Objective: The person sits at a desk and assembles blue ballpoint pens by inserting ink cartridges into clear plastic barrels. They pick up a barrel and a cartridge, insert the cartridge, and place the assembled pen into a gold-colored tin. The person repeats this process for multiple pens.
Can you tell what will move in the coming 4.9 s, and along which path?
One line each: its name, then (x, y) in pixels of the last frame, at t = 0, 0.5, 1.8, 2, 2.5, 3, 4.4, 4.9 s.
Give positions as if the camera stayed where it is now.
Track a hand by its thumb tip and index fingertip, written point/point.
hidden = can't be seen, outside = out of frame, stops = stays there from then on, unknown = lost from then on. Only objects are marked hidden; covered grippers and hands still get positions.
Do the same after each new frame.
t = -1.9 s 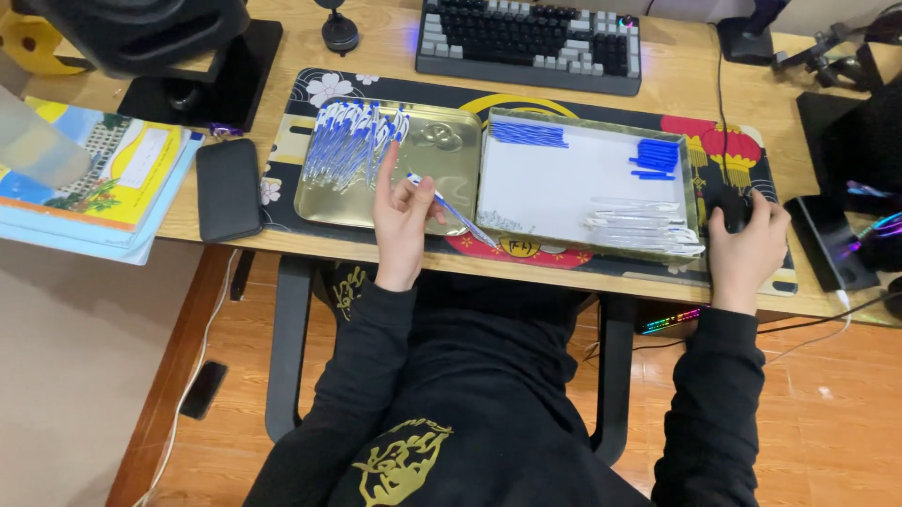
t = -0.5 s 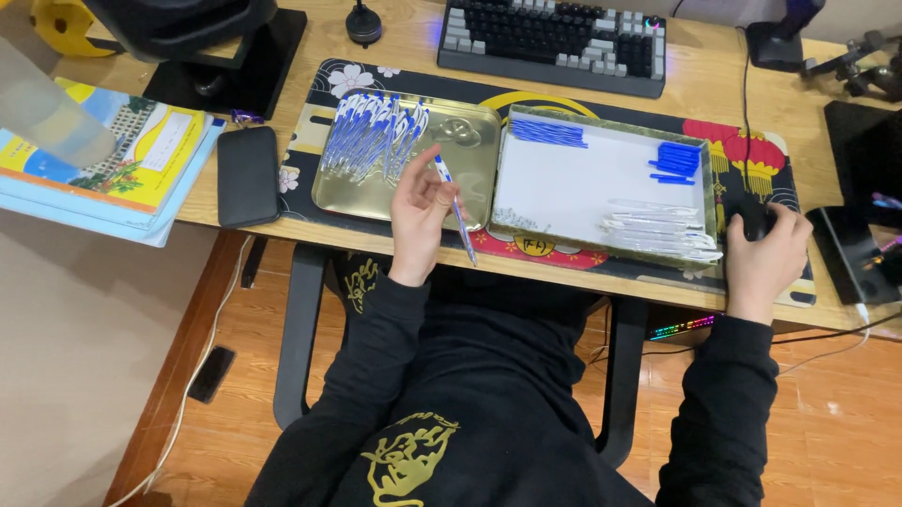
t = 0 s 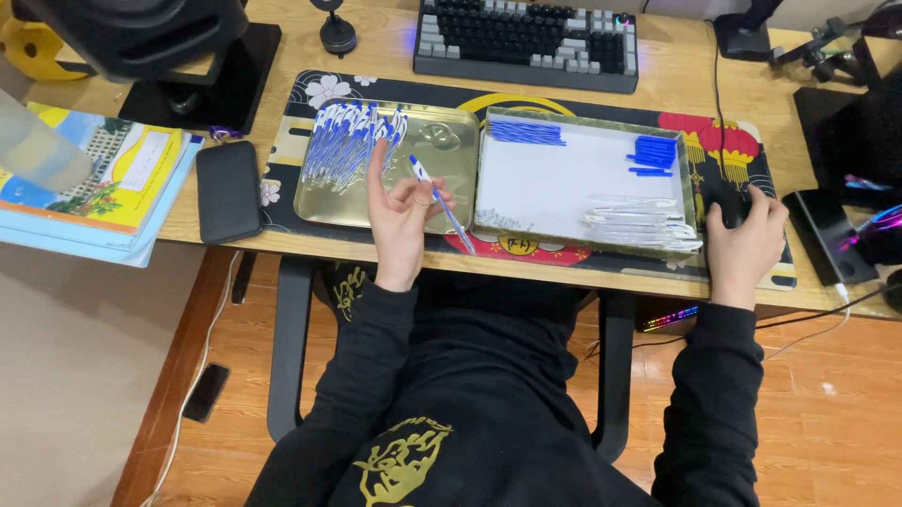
assembled blue ballpoint pen: (443, 206) (444, 211) (434, 210) (425, 194) (402, 143) (405, 130) hidden hidden
left hand: (427, 183)/(379, 144) (430, 184)/(412, 163) (429, 187)/(424, 168) (418, 174)/(427, 152) (396, 150)/(403, 128) (402, 139)/(396, 127) (495, 205)/(506, 198) (488, 181)/(496, 179)
right hand: (716, 208)/(750, 188) (717, 208)/(755, 191) (717, 208)/(747, 189) (717, 207)/(745, 189) (730, 209)/(748, 195) (726, 209)/(744, 198) (625, 214)/(624, 209) (712, 180)/(710, 183)

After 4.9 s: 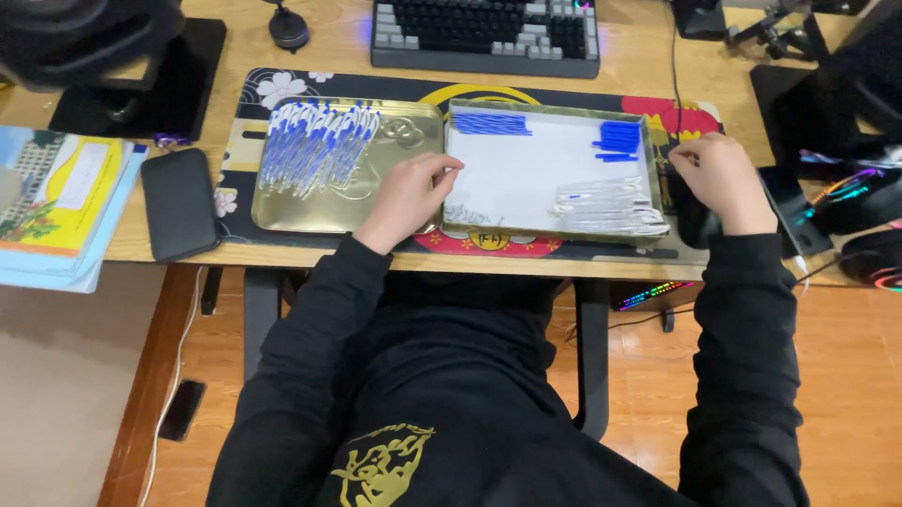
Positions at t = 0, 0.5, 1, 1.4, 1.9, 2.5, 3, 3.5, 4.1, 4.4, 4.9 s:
black computer mouse: (693, 214) (687, 196) (699, 205) (685, 188) (685, 192) (693, 206) stops
clear pen barrel with white clip: hidden hidden hidden (589, 162) (399, 271) (367, 240) (401, 197) (428, 205) (465, 237) (465, 240) (460, 244)
left hand: (453, 173)/(461, 169) (560, 188)/(553, 190) (566, 183)/(566, 175) (555, 168)/(558, 166) (381, 219)/(392, 215) (346, 209)/(353, 193) (387, 219)/(394, 197) (420, 232)/(426, 197) (462, 247)/(469, 233) (461, 252)/(464, 237) (461, 254)/(463, 239)
right hand: (677, 158)/(674, 161) (667, 163)/(673, 147) (688, 172)/(704, 158) (674, 193)/(706, 168) (677, 195)/(707, 181) (530, 171)/(516, 162) (458, 201)/(462, 202) (459, 200)/(468, 195) (492, 210)/(489, 190) (493, 226)/(494, 218) (491, 230)/(493, 224)

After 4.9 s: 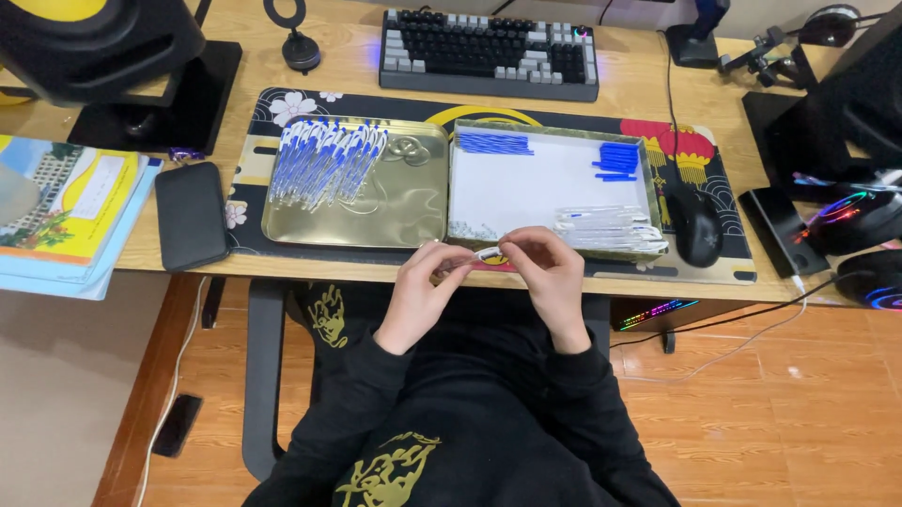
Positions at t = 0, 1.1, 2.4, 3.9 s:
clear pen barrel with white clip: (472, 259) (437, 242) (471, 233) (483, 226)
blue ink cartridge: hidden hidden (583, 205) (541, 213)
left hand: (472, 269)/(475, 254) (446, 250)/(441, 232) (484, 236)/(482, 223) (487, 235)/(489, 220)
right hand: (503, 246)/(505, 239) (495, 161)/(500, 163) (575, 198)/(572, 184) (517, 222)/(515, 194)

